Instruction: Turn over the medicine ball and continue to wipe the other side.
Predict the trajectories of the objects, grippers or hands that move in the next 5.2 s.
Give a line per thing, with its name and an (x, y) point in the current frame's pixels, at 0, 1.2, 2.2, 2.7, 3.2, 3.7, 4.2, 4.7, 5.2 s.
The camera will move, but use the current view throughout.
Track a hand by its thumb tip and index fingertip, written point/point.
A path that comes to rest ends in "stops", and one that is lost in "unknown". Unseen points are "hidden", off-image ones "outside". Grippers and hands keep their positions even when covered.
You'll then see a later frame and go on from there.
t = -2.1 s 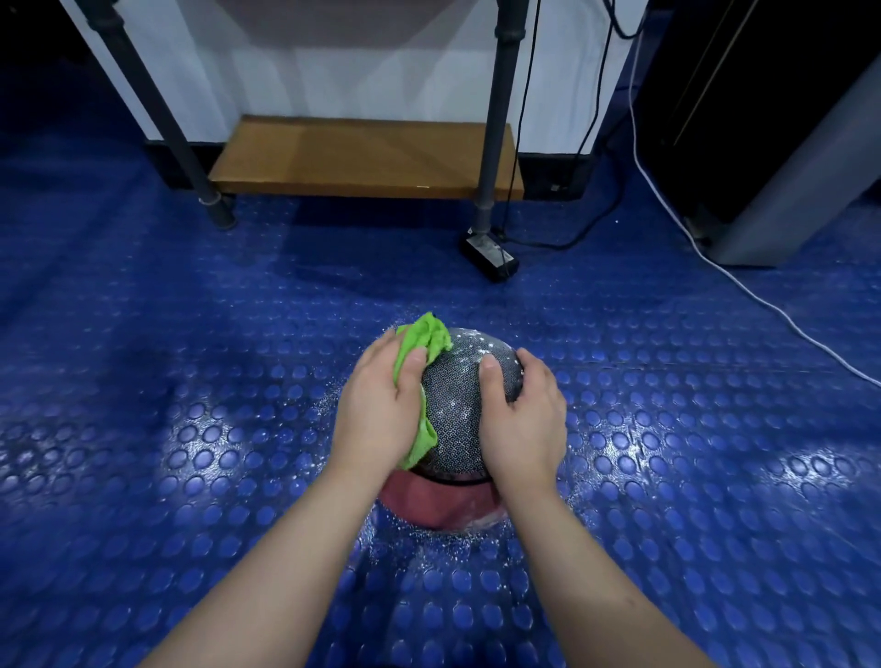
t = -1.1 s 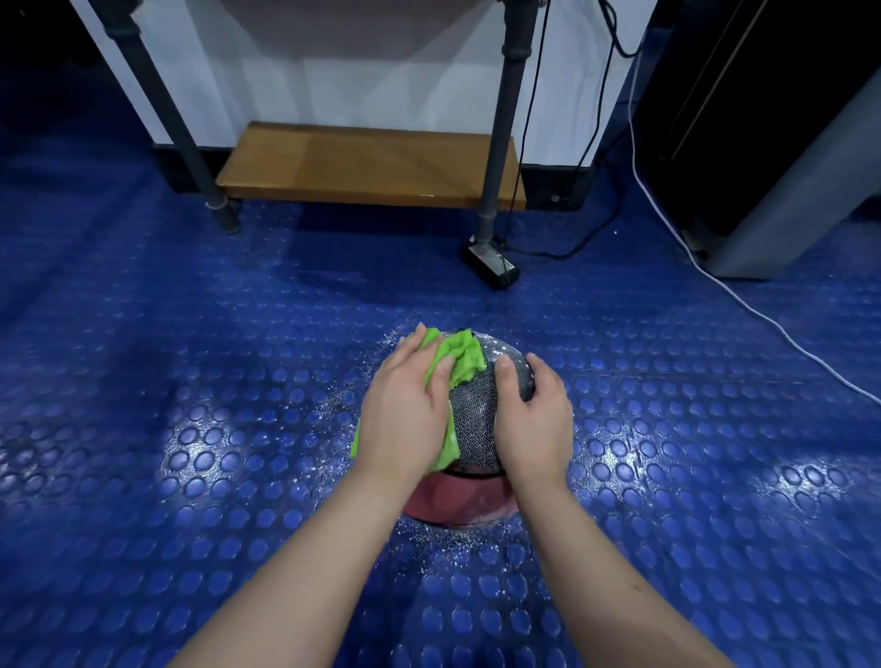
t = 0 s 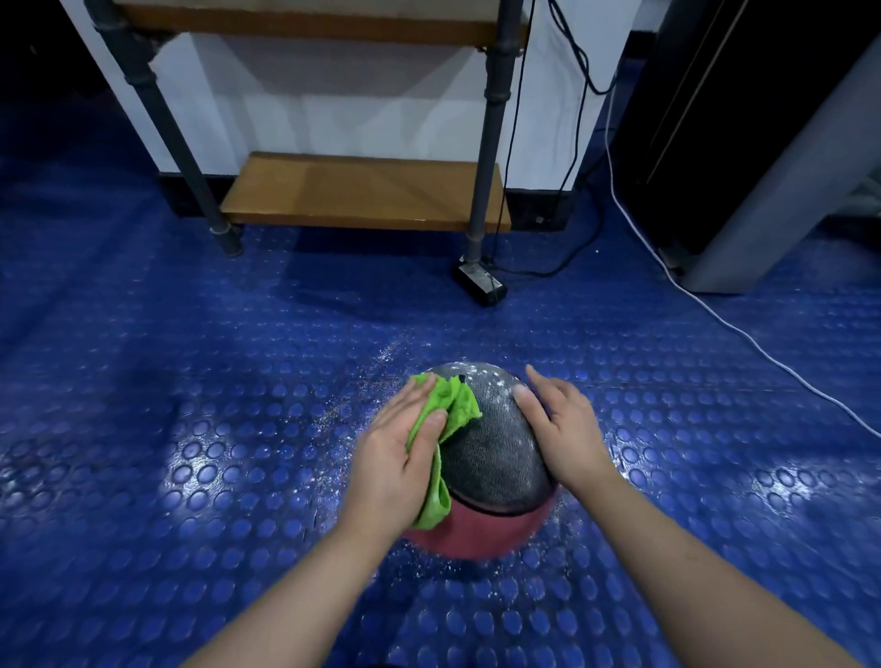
pink and black medicine ball: (474, 460) (477, 476) (451, 474) (452, 476) (455, 472) (478, 478) (478, 473) (476, 475) (478, 461)
green cleaning cloth: (440, 430) (458, 442) (449, 394) (453, 411) (444, 424) (473, 414) (471, 412) (473, 409) (464, 392)
left hand: (439, 411)/(442, 380) (495, 422)/(494, 397) (459, 357)/(450, 382) (456, 321)/(464, 341) (411, 497)/(419, 389) (490, 549)/(406, 387) (490, 527)/(410, 393) (486, 529)/(409, 391) (482, 495)/(413, 377)
right hand: (510, 384)/(521, 371) (527, 400)/(535, 388) (486, 394)/(503, 376) (510, 396)/(516, 359) (470, 412)/(477, 378) (443, 405)/(472, 365) (472, 374)/(475, 364) (465, 394)/(473, 374) (476, 350)/(477, 359)

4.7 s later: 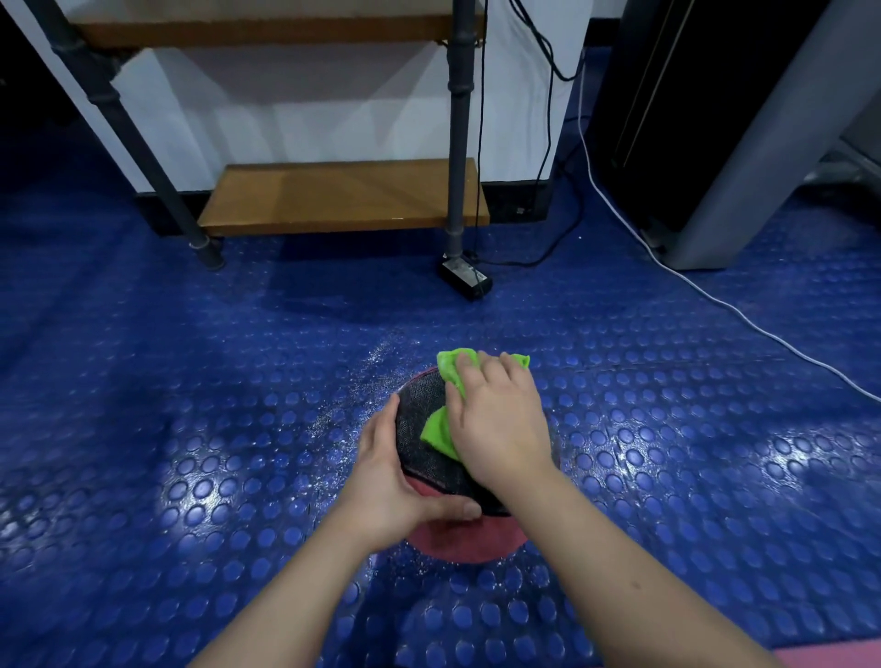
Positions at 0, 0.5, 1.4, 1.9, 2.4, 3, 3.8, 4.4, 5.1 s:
pink and black medicine ball: (467, 464) (468, 450) (474, 464) (479, 461) (462, 462) (458, 461) (441, 453) (444, 444) (447, 445)
green cleaning cloth: (460, 399) (450, 383) (509, 377) (524, 372) (550, 410) (507, 410) (494, 451) (505, 441) (521, 424)
left hand: (478, 515)/(395, 387) (473, 483)/(399, 373) (473, 534)/(399, 395) (482, 526)/(407, 387) (486, 533)/(407, 374) (484, 525)/(417, 375) (454, 501)/(400, 365) (464, 480)/(390, 363) (467, 488)/(396, 363)
right hand: (449, 384)/(459, 365) (458, 340)/(462, 350) (502, 339)/(511, 367) (536, 329)/(542, 362) (559, 350)/(538, 339) (505, 400)/(513, 368) (484, 468)/(485, 413) (498, 429)/(504, 389) (515, 413)/(518, 376)

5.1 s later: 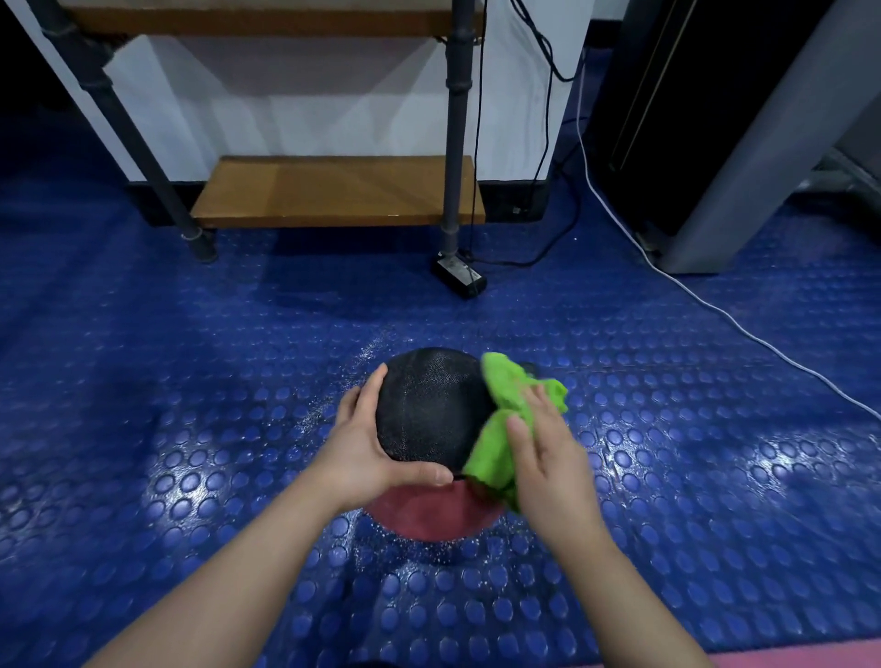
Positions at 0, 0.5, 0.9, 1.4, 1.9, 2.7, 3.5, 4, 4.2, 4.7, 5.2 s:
pink and black medicine ball: (435, 443) (458, 458) (455, 459) (443, 469) (441, 462) (435, 471) (444, 480) (442, 470) (428, 467) (438, 463) (438, 458)
green cleaning cloth: (509, 424) (508, 420) (501, 415) (529, 454) (540, 424) (455, 409) (467, 404) (441, 395) (441, 401) (449, 387) (453, 400)
left hand: (454, 487)/(387, 361) (475, 525)/(424, 372) (472, 523)/(434, 368) (407, 530)/(398, 365) (478, 456)/(365, 382) (451, 496)/(378, 386) (454, 518)/(382, 395) (457, 485)/(385, 382) (444, 484)/(381, 379) (453, 501)/(385, 376) (463, 482)/(390, 370)
right hand: (504, 413)/(508, 376) (507, 375)/(493, 381) (464, 407)/(464, 376) (515, 383)/(514, 418) (563, 358)/(541, 393) (427, 393)/(430, 369) (441, 352)/(441, 353) (422, 353)/(431, 367) (404, 411)/(421, 365) (435, 369)/(439, 366) (430, 409)/(429, 359)

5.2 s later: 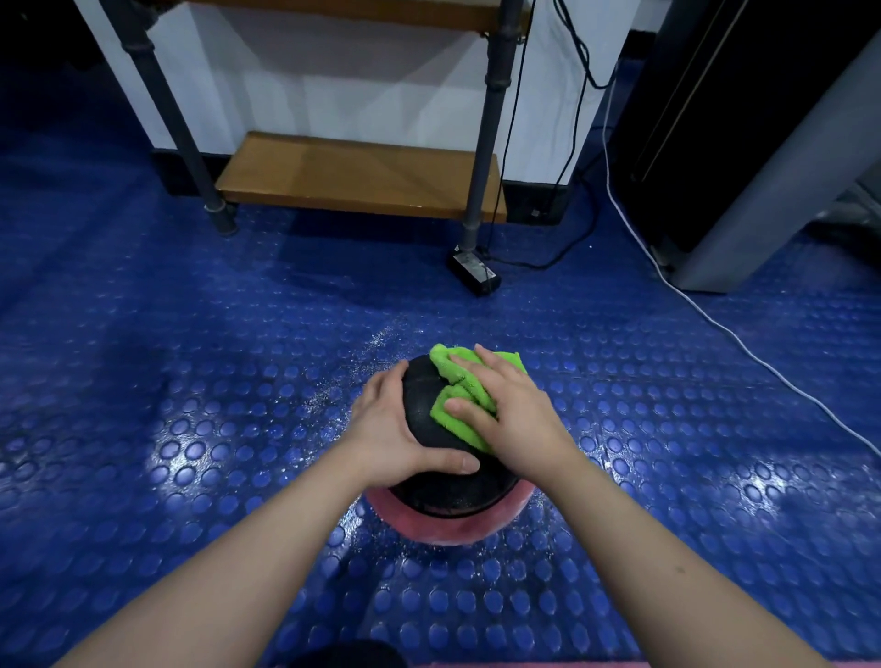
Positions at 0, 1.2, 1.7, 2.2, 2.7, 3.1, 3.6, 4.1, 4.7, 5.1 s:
pink and black medicine ball: (449, 448) (443, 413) (443, 411) (444, 414) (447, 433) (452, 430) (454, 440) (454, 436) (463, 447) (462, 452)
green cleaning cloth: (468, 393) (490, 413) (508, 392) (492, 418) (488, 394) (502, 378) (494, 394) (482, 377) (534, 392) (502, 400)
left hand: (474, 472)/(406, 358) (447, 345)/(420, 337) (446, 341)/(425, 320) (443, 345)/(424, 322) (448, 386)/(429, 348) (455, 384)/(433, 346) (456, 409)/(442, 363) (451, 397)/(436, 354) (477, 422)/(464, 373) (465, 398)/(439, 356)
right hand: (445, 399)/(447, 350) (467, 428)/(496, 380) (510, 377)/(511, 352) (504, 447)/(490, 390) (458, 378)/(468, 349) (502, 349)/(499, 356) (461, 382)/(459, 350) (481, 340)/(480, 358) (546, 351)/(531, 363) (490, 393)/(487, 370)

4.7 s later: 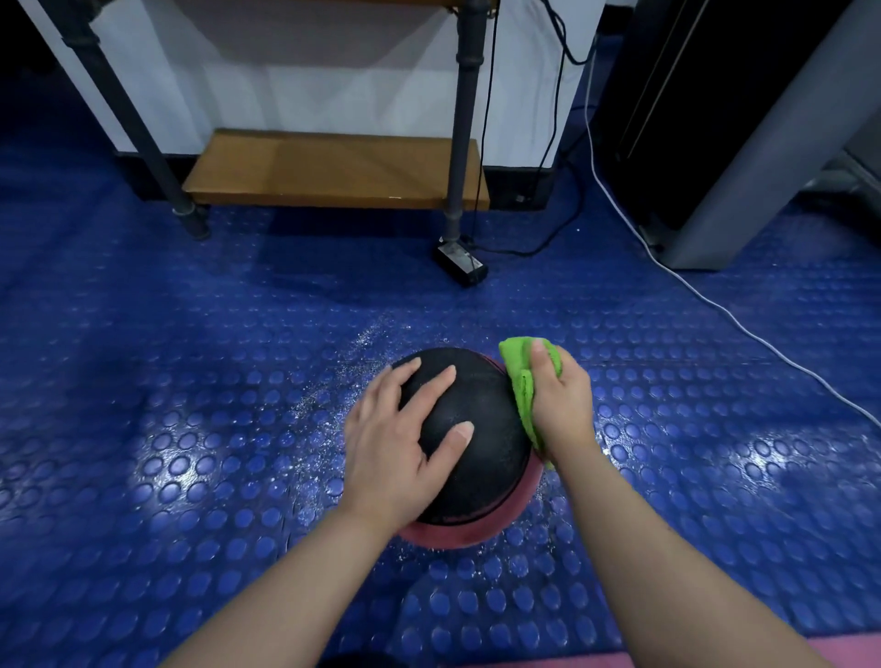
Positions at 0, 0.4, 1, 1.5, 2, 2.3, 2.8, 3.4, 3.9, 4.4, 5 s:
pink and black medicine ball: (453, 448) (452, 453) (452, 456) (451, 472) (434, 475) (426, 464) (415, 444) (394, 443) (385, 457) (434, 454) (430, 456)
green cleaning cloth: (524, 384) (491, 396) (513, 383) (486, 409) (510, 432) (526, 436) (454, 387) (476, 407) (477, 441) (513, 424) (450, 381)
left hand: (465, 420)/(450, 370) (451, 397)/(423, 354) (439, 394)/(419, 361) (446, 416)/(435, 371) (405, 420)/(380, 355) (428, 391)/(369, 365) (387, 359)/(353, 349) (348, 365)/(334, 364) (310, 389)/(327, 405) (348, 396)/(365, 385) (375, 377)/(372, 361)
right hand: (535, 341)/(520, 355) (478, 390)/(474, 365) (525, 361)/(517, 390) (451, 383)/(451, 357) (512, 367)/(494, 387) (549, 377)/(515, 393) (424, 376)/(434, 341) (469, 372)/(451, 353) (472, 390)/(444, 389) (504, 371)/(481, 363) (414, 376)/(408, 352)

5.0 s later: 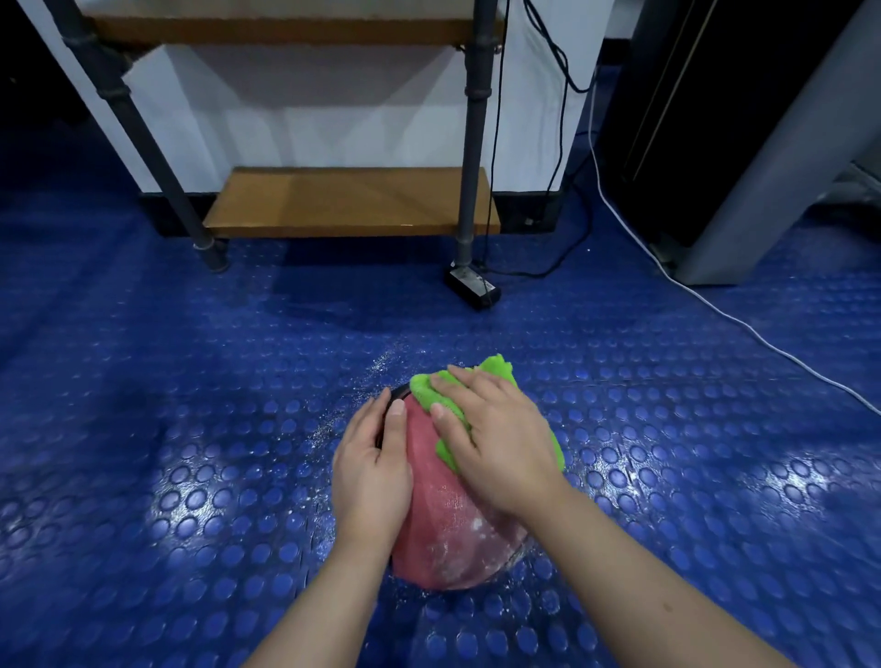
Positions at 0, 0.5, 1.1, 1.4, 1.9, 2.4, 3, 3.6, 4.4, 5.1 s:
pink and black medicine ball: (453, 483) (458, 482) (454, 484) (453, 484) (457, 486) (452, 486) (451, 482) (456, 481) (437, 473) (469, 469)
green cleaning cloth: (472, 405) (484, 394) (466, 400) (471, 408) (462, 408) (463, 403) (486, 435) (471, 396) (522, 467) (548, 425)
left hand: (395, 402)/(391, 387) (388, 402)/(393, 384) (384, 408)/(396, 384) (382, 411)/(399, 387) (391, 419)/(400, 389) (382, 417)/(395, 389) (381, 409)/(397, 386) (382, 406)/(396, 386) (358, 395)/(365, 382) (419, 428)/(402, 434)
right hand: (436, 401)/(427, 376) (486, 363)/(464, 374) (415, 382)/(408, 373) (429, 394)/(432, 374) (454, 384)/(457, 375) (419, 386)/(425, 387) (468, 437)/(450, 411) (459, 374)/(453, 374) (514, 412)/(507, 406) (544, 379)/(515, 370)

